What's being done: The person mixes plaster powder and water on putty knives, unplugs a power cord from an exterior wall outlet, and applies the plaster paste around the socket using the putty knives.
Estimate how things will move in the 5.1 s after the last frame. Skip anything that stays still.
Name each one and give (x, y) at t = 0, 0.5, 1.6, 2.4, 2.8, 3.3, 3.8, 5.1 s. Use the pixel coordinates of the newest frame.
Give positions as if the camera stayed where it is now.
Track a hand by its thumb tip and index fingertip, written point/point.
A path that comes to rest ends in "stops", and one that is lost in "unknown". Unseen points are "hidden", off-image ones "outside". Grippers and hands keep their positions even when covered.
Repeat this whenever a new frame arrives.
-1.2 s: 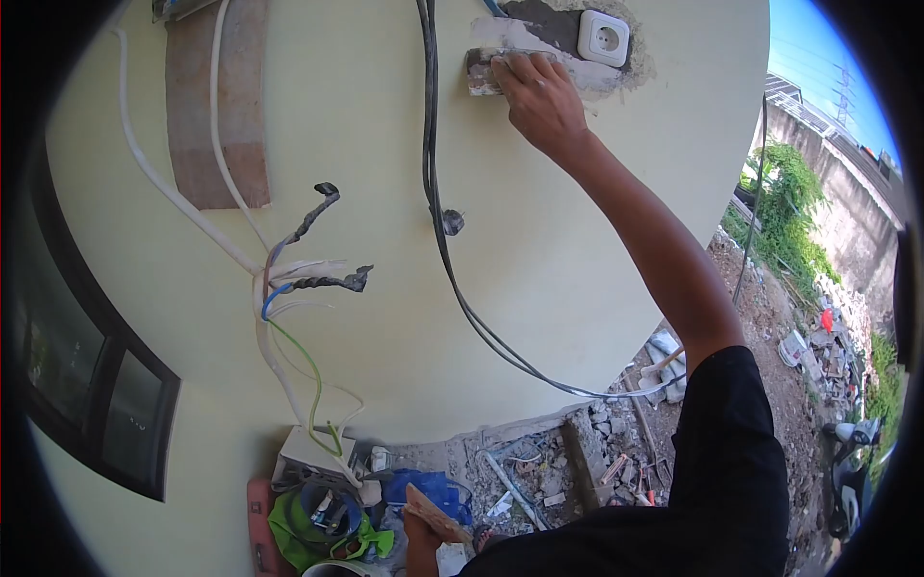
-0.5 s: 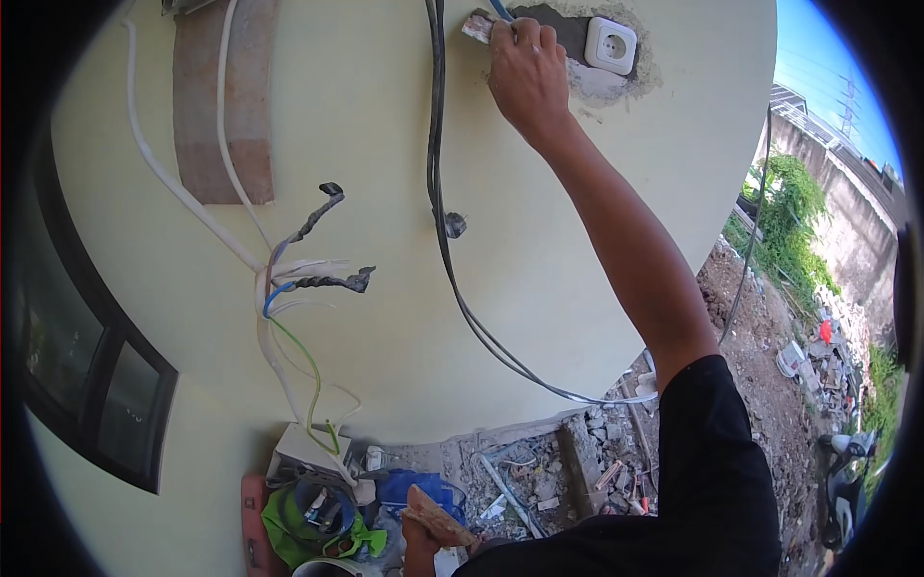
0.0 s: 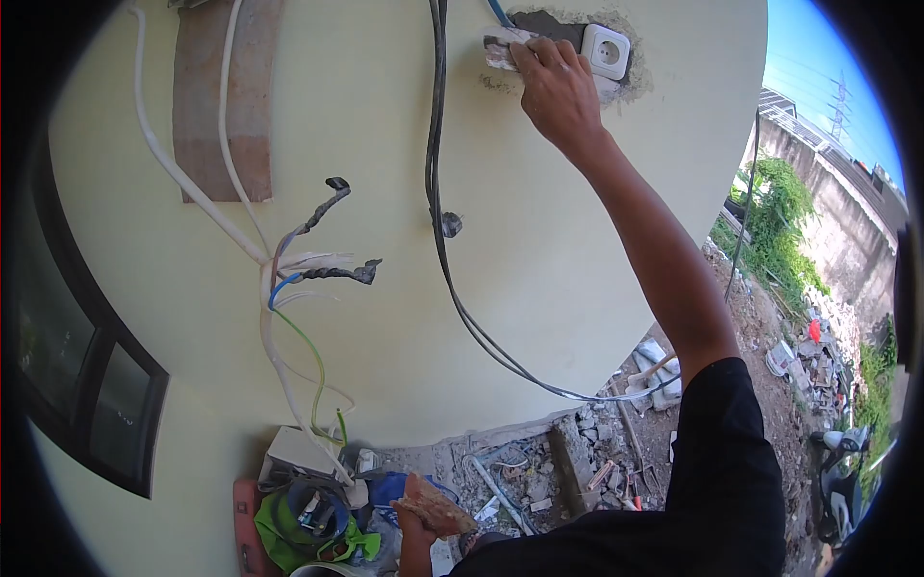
rectangular metal putty knife: (517, 52) (535, 84) (614, 104) (610, 96) (561, 82) (522, 85) (502, 73) (623, 352)
red plastic putty scraper: (433, 508) (444, 511) (445, 509) (451, 508) (446, 500) (446, 498) (448, 499) (519, 398)
left hand: (390, 501)/(418, 489) (392, 509)/(421, 492) (412, 504)/(434, 495) (417, 501)/(436, 488) (411, 494)/(431, 483) (408, 490)/(428, 479) (415, 494)/(429, 482) (490, 420)/(489, 385)
right hand: (525, 73)/(517, 60) (552, 98)/(540, 79) (617, 117)/(614, 94) (604, 116)/(605, 112) (567, 107)/(566, 97) (529, 108)/(540, 83) (516, 95)/(521, 79) (632, 374)/(623, 361)

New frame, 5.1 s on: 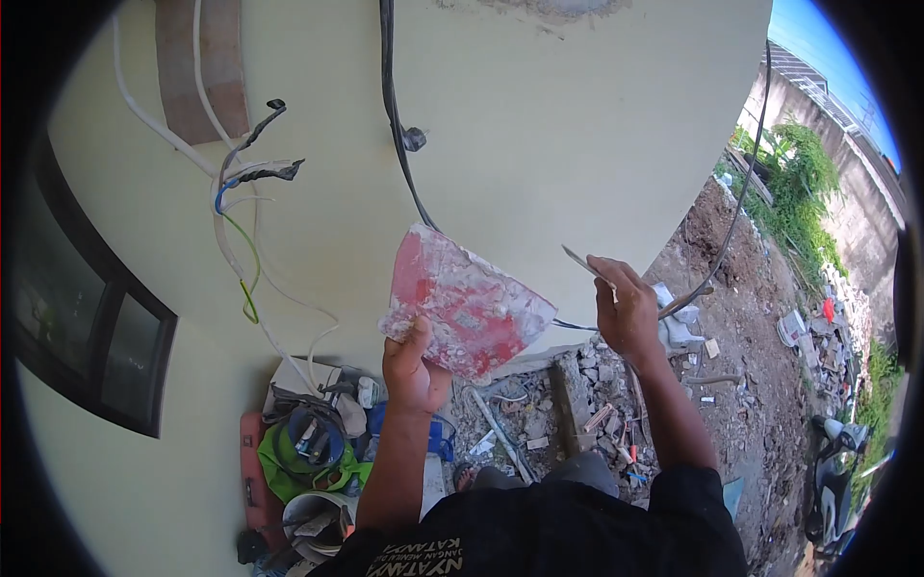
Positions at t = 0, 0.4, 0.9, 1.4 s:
rectangular metal putty knife: (589, 268) (557, 303) (658, 175) (628, 23)
red plastic putty scraper: (462, 304) (508, 314) (512, 310) (494, 344)
left hand: (427, 324)/(434, 289) (490, 336)/(497, 309) (502, 331)/(513, 300) (494, 366)/(486, 348)
right hand: (599, 295)/(589, 278) (573, 304)/(559, 291) (666, 180)/(655, 170) (624, 42)/(610, 19)

